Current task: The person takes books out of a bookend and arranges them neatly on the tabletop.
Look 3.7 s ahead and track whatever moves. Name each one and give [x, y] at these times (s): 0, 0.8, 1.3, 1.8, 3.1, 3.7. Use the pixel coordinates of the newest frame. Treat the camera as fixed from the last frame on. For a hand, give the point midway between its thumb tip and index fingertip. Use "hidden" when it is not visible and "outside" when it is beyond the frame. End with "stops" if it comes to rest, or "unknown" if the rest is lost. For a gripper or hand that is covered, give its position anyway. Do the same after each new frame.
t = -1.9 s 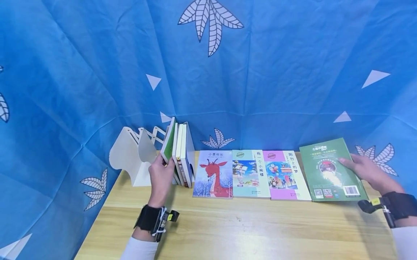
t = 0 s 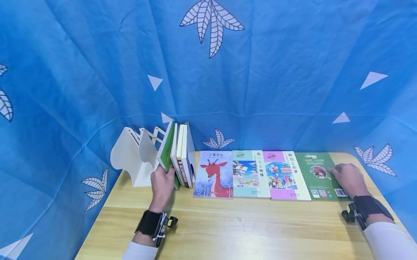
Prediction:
large light green book with dark cloud label: [167, 154] [164, 162] [163, 167] [161, 173] [179, 192] [210, 202]
left hand: [166, 164] [162, 171] [159, 178] [156, 185] [170, 203] [198, 211]
right hand: [329, 169] [319, 163] [308, 166] [301, 169] [284, 179] [270, 191]

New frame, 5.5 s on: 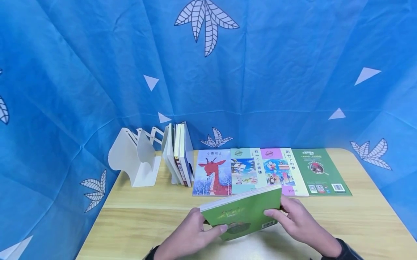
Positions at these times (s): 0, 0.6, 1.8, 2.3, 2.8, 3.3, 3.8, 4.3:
large light green book with dark cloud label: [244, 214] [288, 181] hidden hidden [372, 169] [367, 169] [363, 167] [364, 168]
left hand: [225, 217] [205, 194] [185, 186] [184, 185] [183, 186] [183, 186] [183, 187] [180, 189]
right hand: [261, 207] [308, 174] unknown

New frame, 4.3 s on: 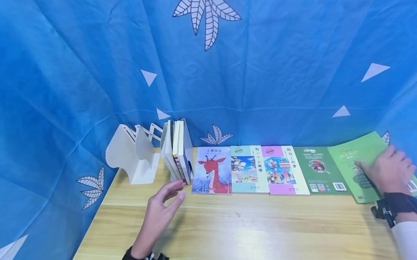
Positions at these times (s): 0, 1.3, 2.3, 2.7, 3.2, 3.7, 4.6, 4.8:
large light green book with dark cloud label: [367, 168] [352, 174] [349, 178] [349, 179] [349, 178] [355, 180] stops
green book with yellow panel: [169, 150] [169, 150] [169, 149] [170, 149] [171, 148] [170, 148] [160, 160] [159, 169]
left hand: [179, 188] [172, 186] [166, 164] [168, 162] [167, 158] [168, 156] [147, 172] [142, 180]
right hand: [372, 157] [360, 164] [359, 175] [364, 169] [352, 179] [326, 184] [299, 186] [297, 187]

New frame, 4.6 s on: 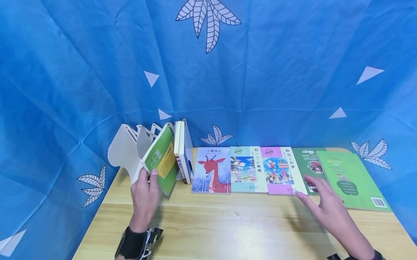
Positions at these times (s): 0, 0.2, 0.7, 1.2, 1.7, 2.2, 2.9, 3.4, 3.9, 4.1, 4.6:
green book with yellow panel: [162, 159] [160, 167] [160, 187] [195, 205] [221, 215] [234, 224] [271, 221] [318, 218] [327, 226] [326, 229] [323, 233]
left hand: [148, 170] [143, 178] [138, 195] [170, 201] [196, 205] [209, 212] [199, 199] [171, 182] [160, 165] [163, 160] [169, 158]
right hand: [296, 185] [295, 187] [285, 190] [269, 196] [253, 207] [249, 217] [285, 205] [332, 200] [339, 207] [336, 212] [334, 218]

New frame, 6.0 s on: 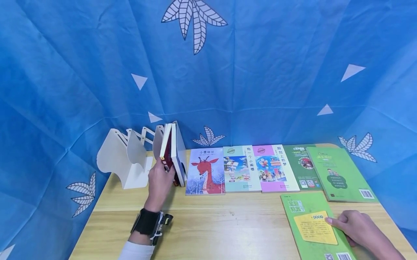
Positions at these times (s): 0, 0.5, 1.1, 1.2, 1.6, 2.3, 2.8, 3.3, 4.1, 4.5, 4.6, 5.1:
red Diary of a Wimpy Kid book: [167, 153] [167, 153] [163, 156] [162, 157] [156, 161] [146, 177] [156, 190] [180, 197] [213, 217] [220, 222] [222, 223] [232, 224]
left hand: [165, 162] [165, 161] [158, 164] [156, 165] [148, 171] [134, 187] [144, 197] [164, 200] [198, 214] [206, 219] [207, 219] [195, 204]
right hand: [331, 228] [331, 227] [330, 225] [330, 222] [324, 207] [303, 195] [287, 194] [269, 198] [235, 215] [234, 216] [235, 216] [245, 218]

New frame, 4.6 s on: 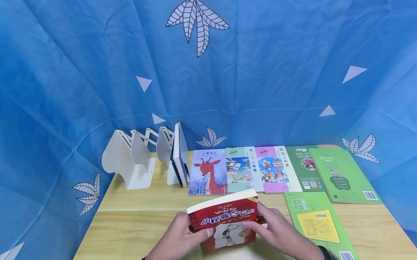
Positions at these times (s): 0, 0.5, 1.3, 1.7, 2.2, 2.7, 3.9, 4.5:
red Diary of a Wimpy Kid book: [225, 222] [235, 223] [260, 223] [267, 226] [272, 228] stops
left hand: [210, 218] [198, 203] [180, 193] [176, 193] [174, 194] [174, 194] [168, 165] [176, 161]
right hand: [238, 216] [247, 217] [265, 216] [274, 221] [282, 223] [282, 225] [285, 230] [285, 226]

